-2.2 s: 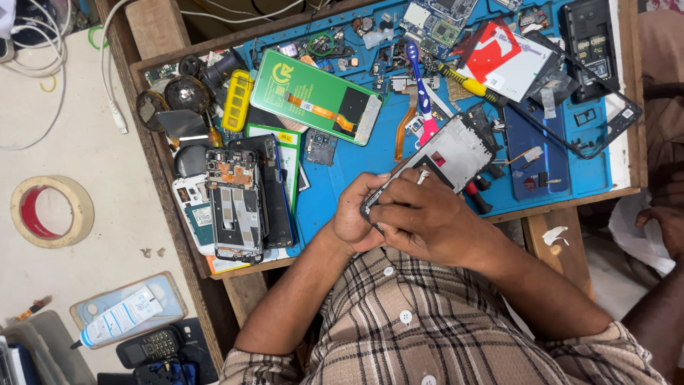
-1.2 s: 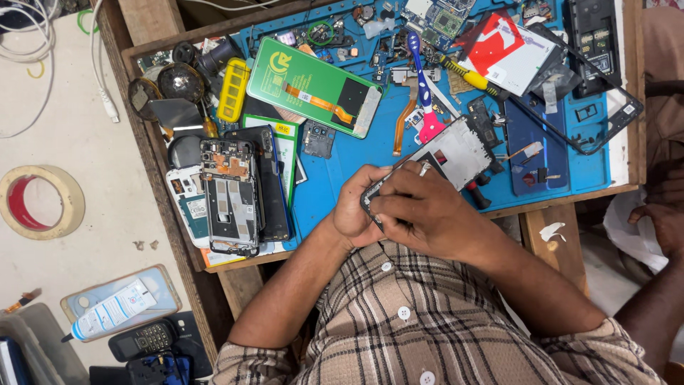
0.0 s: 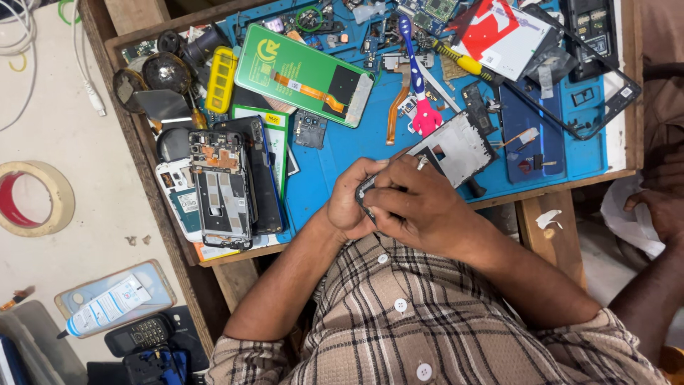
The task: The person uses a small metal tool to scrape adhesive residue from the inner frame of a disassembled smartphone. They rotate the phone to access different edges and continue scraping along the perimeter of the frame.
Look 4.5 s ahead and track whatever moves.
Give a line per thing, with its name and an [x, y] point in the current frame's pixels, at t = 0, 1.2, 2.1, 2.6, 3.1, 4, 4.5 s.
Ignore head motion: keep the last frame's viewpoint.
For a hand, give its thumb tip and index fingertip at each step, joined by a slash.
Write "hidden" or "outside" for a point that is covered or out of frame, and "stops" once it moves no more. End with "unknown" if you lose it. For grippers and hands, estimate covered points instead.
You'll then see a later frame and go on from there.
silver and black smartphone inner frame: [426, 167] [422, 168] [423, 158] [414, 150] [413, 150] [416, 161] [418, 164]
small metal scraping tool: hidden [359, 214] [358, 192] [357, 196] [357, 196] [434, 120] [445, 110]
left hand: [375, 164]/[411, 171] [374, 166]/[415, 170] [373, 162]/[412, 174] [364, 160]/[402, 166] [363, 158]/[402, 167] [369, 164]/[421, 164] [373, 161]/[423, 154]
right hand: [375, 210]/[370, 201] [373, 214]/[367, 205] [358, 196]/[366, 190] [361, 201]/[364, 194] [363, 198]/[367, 192] [428, 130]/[436, 130] [433, 122]/[447, 127]

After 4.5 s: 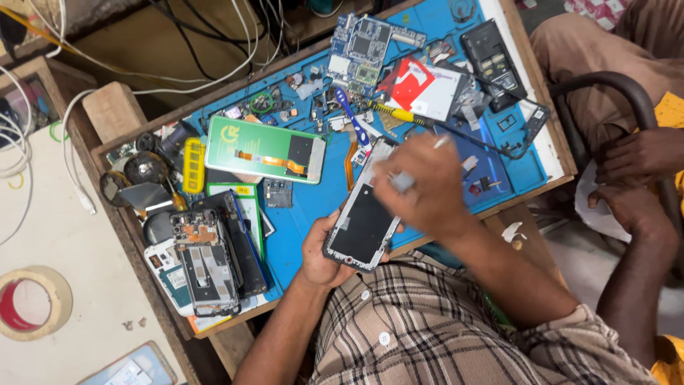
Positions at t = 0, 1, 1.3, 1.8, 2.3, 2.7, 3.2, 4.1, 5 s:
small metal scraping tool: [378, 160] [393, 142] [373, 168] [355, 201] [337, 232] [324, 255] [343, 216] [381, 139] [380, 144]
left hand: [333, 211]/[376, 197] [335, 209]/[381, 183] [333, 205]/[379, 188] [330, 207]/[369, 193] [330, 208]/[371, 207] [326, 208]/[371, 196] [329, 205]/[370, 198] [331, 205]/[375, 180] [327, 207]/[364, 195]
right hand: [371, 171]/[381, 174] [396, 146]/[404, 147] [377, 174]/[383, 173] [350, 212]/[354, 208] [358, 183]/[370, 187] [333, 261]/[333, 256] [351, 206]/[352, 201] [384, 144]/[390, 142] [332, 248]/[334, 241]

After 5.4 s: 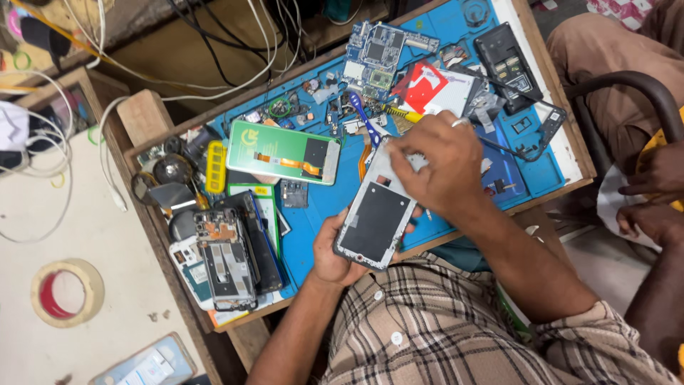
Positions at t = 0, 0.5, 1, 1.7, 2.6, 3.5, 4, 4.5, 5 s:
silver and black smartphone inner frame: [382, 204] [381, 202] [356, 206] [361, 218] [363, 213] [367, 212] stops
small metal scraping tool: [387, 145] [395, 160] [336, 186] [309, 205] [302, 215] [306, 213] [305, 213] [307, 206] [311, 202]
left hand: [341, 210]/[384, 185] [349, 220]/[387, 181] [302, 207]/[365, 174] [291, 212]/[365, 183] [300, 209]/[366, 181] [301, 209]/[372, 180] stops
right hand: [389, 150]/[395, 152] [395, 161]/[402, 158] [341, 184]/[341, 179] [318, 208]/[313, 204] [314, 216]/[310, 210] [314, 216]/[313, 210] [313, 215]/[312, 208] [311, 212]/[313, 207] [318, 205]/[317, 201]

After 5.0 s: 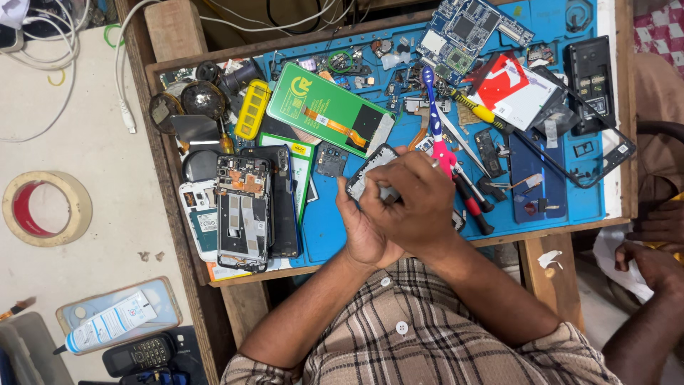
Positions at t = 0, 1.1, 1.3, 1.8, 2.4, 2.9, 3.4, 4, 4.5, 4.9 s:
silver and black smartphone inner frame: [406, 198] [403, 204] [403, 199] [402, 204] [401, 199] [401, 200] [401, 197] [401, 197] [411, 206] [381, 250]
small metal scraping tool: [366, 174] [381, 153] [366, 168] [381, 153] [366, 168] [370, 164] [366, 163] [364, 164] [390, 173] [393, 207]
left hand: [337, 180]/[412, 162] [333, 179]/[401, 153] [334, 178]/[408, 158] [333, 183]/[394, 157] [332, 179]/[407, 159] [331, 179]/[393, 152] [332, 179]/[394, 155] [332, 180]/[398, 156] [343, 181]/[418, 163] [380, 231]/[404, 223]
right hand: [370, 179]/[374, 175] [384, 159]/[389, 156] [369, 179]/[374, 171] [384, 157]/[389, 153] [368, 175]/[374, 169] [372, 172]/[377, 166] [371, 170]/[376, 164] [368, 173]/[373, 166] [394, 176]/[398, 168] [438, 221]/[435, 213]

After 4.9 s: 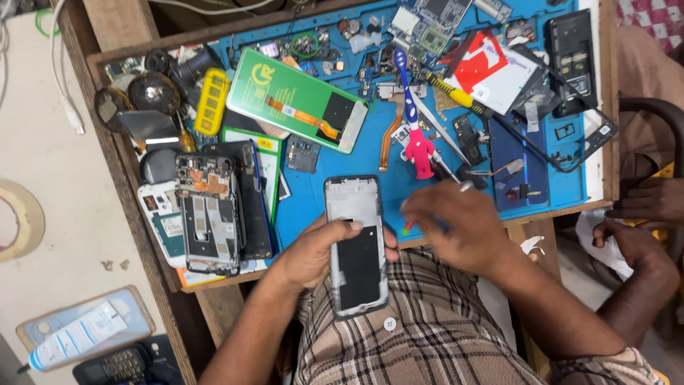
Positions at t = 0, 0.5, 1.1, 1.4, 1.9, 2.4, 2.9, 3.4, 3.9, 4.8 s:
silver and black smartphone inner frame: [357, 246] [354, 263] stops
small metal scraping tool: [365, 202] [372, 236] [394, 210] [390, 199] [338, 197] [339, 197] stops
left hand: [354, 227]/[380, 215] [353, 236]/[358, 219] [349, 223]/[328, 193] stops
right hand: [413, 213]/[409, 205] [398, 255]/[394, 251] [398, 219]/[399, 212] [401, 217]/[392, 202] [347, 202]/[342, 192] [348, 201]/[345, 194] stops

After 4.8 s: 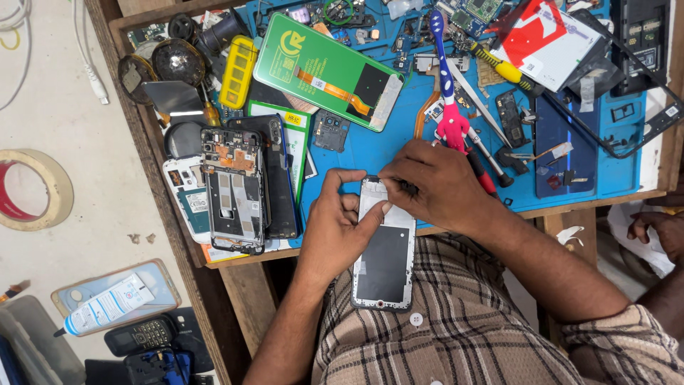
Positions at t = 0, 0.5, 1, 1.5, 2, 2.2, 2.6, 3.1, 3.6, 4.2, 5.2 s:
small metal scraping tool: [379, 179] [382, 177] [379, 177] [377, 178] [380, 178] [383, 177] [398, 167] [376, 178] stops
right hand: [389, 180]/[386, 173] [391, 184]/[388, 177] [389, 183]/[386, 174] [387, 184]/[384, 176] [389, 184]/[386, 176] [392, 188]/[393, 179] [421, 197]/[408, 175] [398, 189]/[385, 178] [397, 192]/[386, 179] stops

